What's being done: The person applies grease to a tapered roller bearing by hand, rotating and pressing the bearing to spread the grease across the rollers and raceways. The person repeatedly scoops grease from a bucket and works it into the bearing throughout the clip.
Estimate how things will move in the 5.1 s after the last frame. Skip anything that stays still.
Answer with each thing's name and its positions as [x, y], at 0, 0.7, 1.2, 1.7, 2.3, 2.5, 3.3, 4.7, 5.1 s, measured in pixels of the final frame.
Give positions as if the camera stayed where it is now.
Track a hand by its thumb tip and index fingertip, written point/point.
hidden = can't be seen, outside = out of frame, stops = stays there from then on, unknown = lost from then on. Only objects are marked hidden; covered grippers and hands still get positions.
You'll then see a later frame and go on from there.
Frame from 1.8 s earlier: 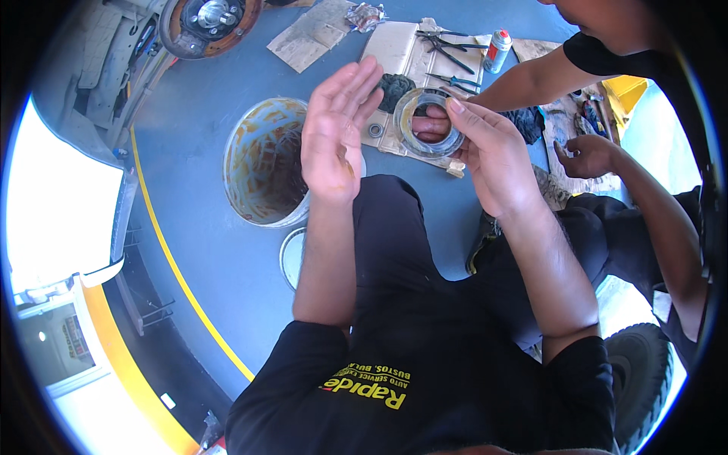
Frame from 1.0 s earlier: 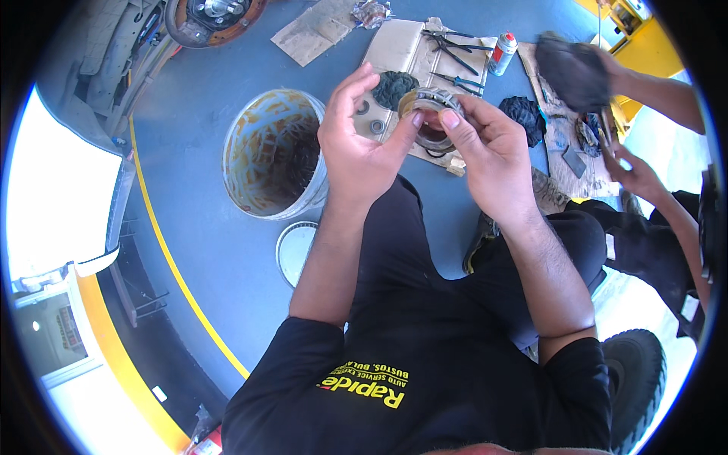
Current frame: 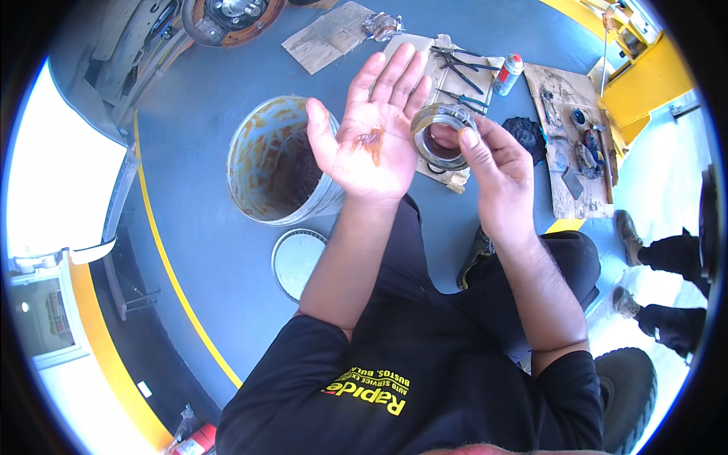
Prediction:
steel tapered roller bearing: [444, 135] [437, 141] [429, 151] [424, 152] [400, 170] [412, 155] [416, 151] [441, 140] [442, 141]
left hand: [302, 100]/[380, 48] [285, 94]/[404, 41] [304, 82]/[412, 55] [315, 80]/[418, 63] [322, 69]/[418, 68] [323, 74]/[418, 67] [321, 72]/[397, 64] [388, 114]/[417, 82] [430, 116]/[441, 87]
right hand: [465, 127]/[447, 117] [426, 165]/[443, 136] [424, 164]/[431, 143] [415, 177]/[429, 135] [404, 183]/[414, 142] [419, 156]/[413, 140] [419, 155]/[418, 135] [460, 126]/[441, 124] [446, 139]/[442, 124]

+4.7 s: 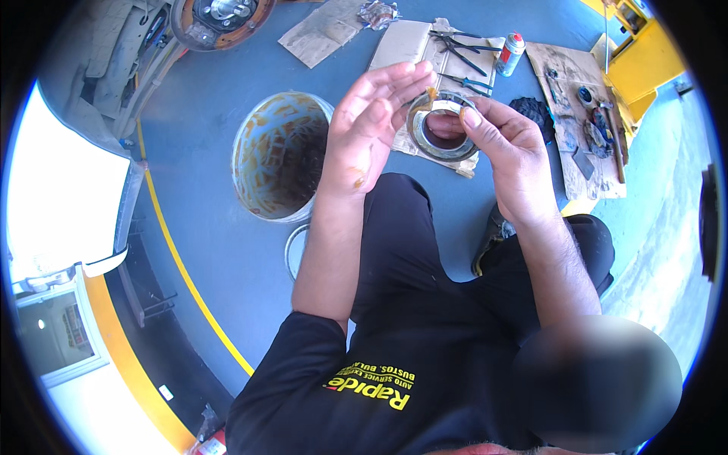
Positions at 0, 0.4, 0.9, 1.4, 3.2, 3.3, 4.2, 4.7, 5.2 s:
steel tapered roller bearing: [444, 125] [446, 126] [447, 127] [455, 120] [445, 135] [445, 138] [461, 115] [443, 135] [440, 136]
left hand: [385, 101]/[414, 66] [430, 101]/[441, 70] [420, 114]/[443, 82] [422, 133]/[443, 100] [335, 62]/[398, 46] [336, 62]/[396, 46] [368, 114]/[410, 51] [296, 124]/[368, 22] [287, 113]/[386, 26]
right hand: [463, 110]/[443, 108] [449, 124]/[445, 109] [467, 110]/[445, 107] [484, 99]/[455, 100] [450, 129]/[448, 122] [449, 131]/[446, 126] [485, 98]/[459, 103] [437, 144]/[449, 122] [437, 138]/[449, 126]

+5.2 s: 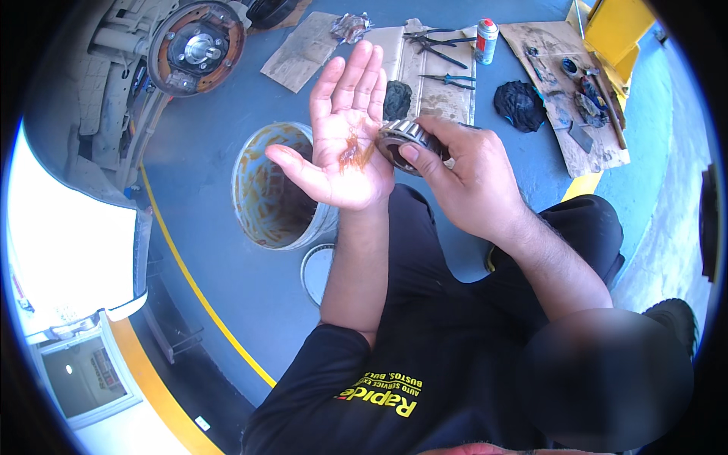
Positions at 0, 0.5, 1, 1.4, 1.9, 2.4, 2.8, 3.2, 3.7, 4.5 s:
steel tapered roller bearing: [411, 147] [408, 153] [412, 153] [406, 165] [427, 128] [422, 130] [425, 132] [415, 137] [417, 132] [394, 158]
left hand: [257, 158]/[332, 51] [248, 145]/[337, 49] [250, 138]/[349, 44] [247, 126]/[344, 40] [426, 143]/[381, 84] [406, 131]/[370, 85] [374, 139]/[415, 102] [274, 133]/[332, 50] [268, 119]/[362, 52] [282, 107]/[376, 59]
right hand: [407, 150]/[419, 135] [409, 152]/[412, 143] [413, 154]/[417, 133] [409, 166]/[407, 146] [442, 110]/[424, 115] [433, 122]/[424, 119] [446, 113]/[421, 110] [416, 131]/[417, 125] [407, 147]/[415, 125] [395, 170]/[402, 136]

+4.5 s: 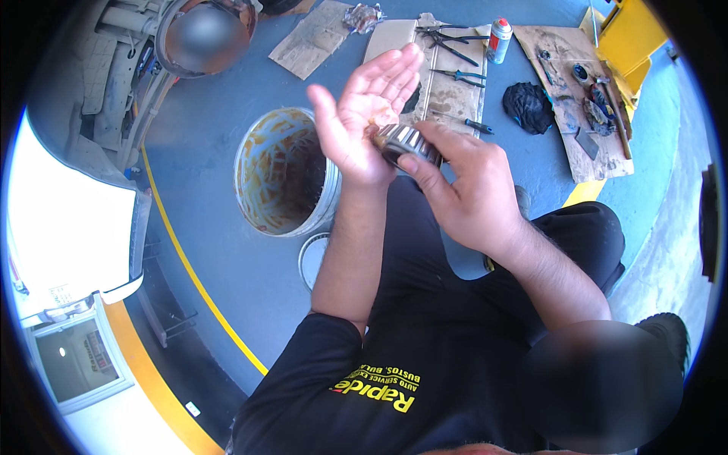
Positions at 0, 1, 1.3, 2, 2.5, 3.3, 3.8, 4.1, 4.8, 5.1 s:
steel tapered roller bearing: [407, 148] [408, 146] [417, 139] [405, 156] [417, 143] [404, 159] [396, 177] [403, 166] [412, 164] [403, 189]
left hand: [294, 89]/[394, 47] [287, 81]/[402, 40] [278, 93]/[394, 39] [266, 107]/[352, 50] [265, 115]/[379, 48] [275, 101]/[404, 49] [294, 85]/[413, 47] [302, 82]/[410, 53] [395, 184]/[391, 134] [390, 195]/[393, 150]
right hand: [408, 160]/[416, 127] [410, 159]/[416, 118] [416, 146]/[422, 117] [425, 178]/[413, 166] [421, 152]/[425, 123] [407, 179]/[408, 133] [408, 196]/[403, 143] [415, 177]/[410, 132] [413, 197]/[414, 142] [404, 238]/[401, 171]

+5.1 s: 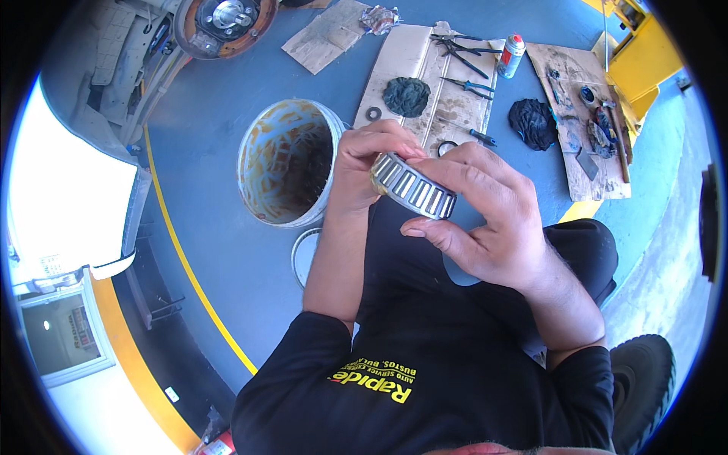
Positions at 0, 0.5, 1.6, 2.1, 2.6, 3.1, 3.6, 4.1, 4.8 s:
steel tapered roller bearing: [413, 187] [410, 169] [408, 166] [417, 157] [406, 149] [412, 158] [409, 160] [406, 165] [416, 156]
left hand: [398, 192]/[406, 150] [378, 159]/[402, 99] [278, 131]/[394, 62] [293, 116]/[418, 65] [317, 112]/[423, 72] [321, 94]/[419, 78] [331, 91]/[404, 79] [327, 82]/[409, 75] [329, 80]/[406, 76]
right hand: [410, 233]/[415, 168] [428, 208]/[414, 179] [412, 186]/[411, 149] [416, 184]/[421, 139] [410, 175]/[424, 149] [414, 180]/[426, 140] [410, 183]/[417, 143] [409, 186]/[414, 146] [415, 177]/[418, 136]

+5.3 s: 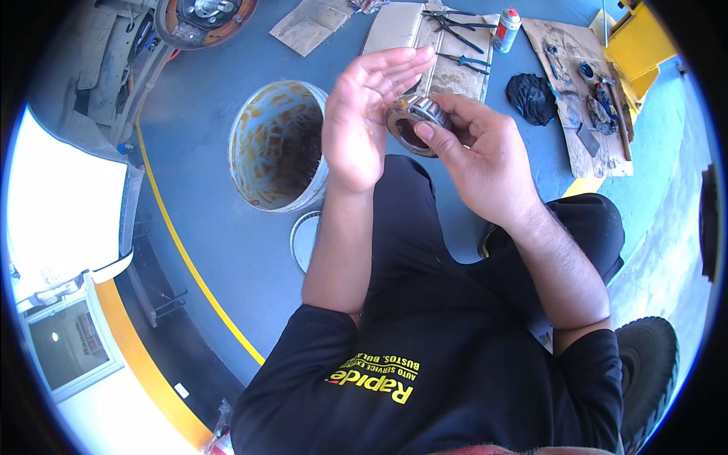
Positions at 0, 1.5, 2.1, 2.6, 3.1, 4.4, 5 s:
steel tapered roller bearing: [420, 124] [434, 103] [417, 130] [424, 115] [436, 100] [411, 125] [411, 125]
left hand: [325, 74]/[409, 49] [281, 78]/[367, 25] [306, 54]/[417, 33] [306, 53]/[412, 32] [274, 68]/[416, 26] [319, 75]/[426, 84] [269, 112]/[404, 58]
right hand: [421, 129]/[425, 105] [456, 95]/[440, 82] [433, 147]/[414, 86] [430, 132]/[418, 82] [437, 116]/[438, 62] [413, 146]/[409, 99] [407, 142]/[415, 103]

